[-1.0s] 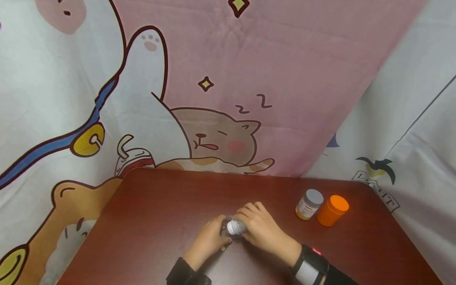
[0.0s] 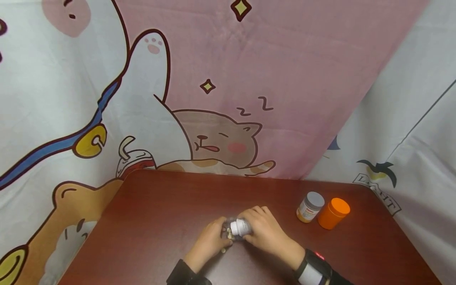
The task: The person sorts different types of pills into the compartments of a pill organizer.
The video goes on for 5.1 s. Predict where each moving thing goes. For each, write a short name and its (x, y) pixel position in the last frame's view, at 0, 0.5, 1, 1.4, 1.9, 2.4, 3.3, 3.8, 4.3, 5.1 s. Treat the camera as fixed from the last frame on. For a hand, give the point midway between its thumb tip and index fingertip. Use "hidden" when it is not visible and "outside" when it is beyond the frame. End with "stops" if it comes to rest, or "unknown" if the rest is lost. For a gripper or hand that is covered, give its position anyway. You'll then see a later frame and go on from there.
white pill bottle with dark label: (244, 227) (253, 230) (255, 256) (252, 274) (252, 280) stops
small round yellow pill: (224, 251) (224, 251) (224, 251) (224, 251) (224, 251) (224, 251) (224, 251) (225, 250) (231, 235) hidden
left hand: (229, 235) (231, 235) (232, 235) (232, 236) (217, 241) (217, 245) (233, 233) (224, 256) (231, 240) (240, 275)
right hand: (240, 231) (249, 232) (251, 260) (248, 277) outside outside outside outside outside (287, 270)

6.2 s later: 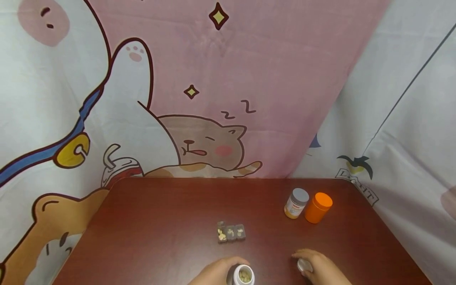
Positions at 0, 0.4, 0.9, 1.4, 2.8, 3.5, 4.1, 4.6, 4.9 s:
white bottle cap: (304, 266) (279, 260) (256, 251) (247, 269) stops
right hand: (297, 271) (273, 259) (261, 260) (247, 274) (244, 278) (245, 278) (245, 277) (242, 276) (240, 277)

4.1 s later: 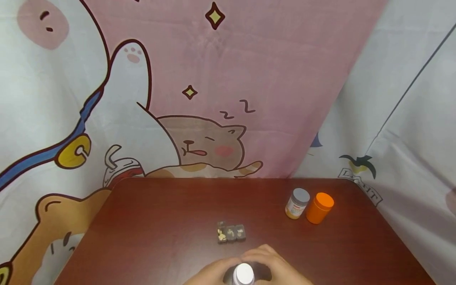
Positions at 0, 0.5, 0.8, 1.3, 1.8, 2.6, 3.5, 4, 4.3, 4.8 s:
white pill bottle with dark label: (242, 279) (242, 280) (242, 279) (242, 278) (244, 272) (270, 208) (272, 205) stops
white bottle cap: (244, 273) (245, 274) (244, 273) (244, 271) (246, 265) (273, 200) stops
gray translucent pill organizer: (232, 233) (232, 233) (232, 233) (232, 233) (232, 233) (232, 233) (232, 233) (222, 235) stops
left hand: (247, 282) (246, 283) (242, 281) (242, 282) (243, 276) (234, 266) (217, 238) (219, 234) stops
right hand: (243, 277) (240, 277) (239, 278) (236, 279) (239, 268) (269, 202) (241, 213) (221, 237) (221, 244) (223, 244)

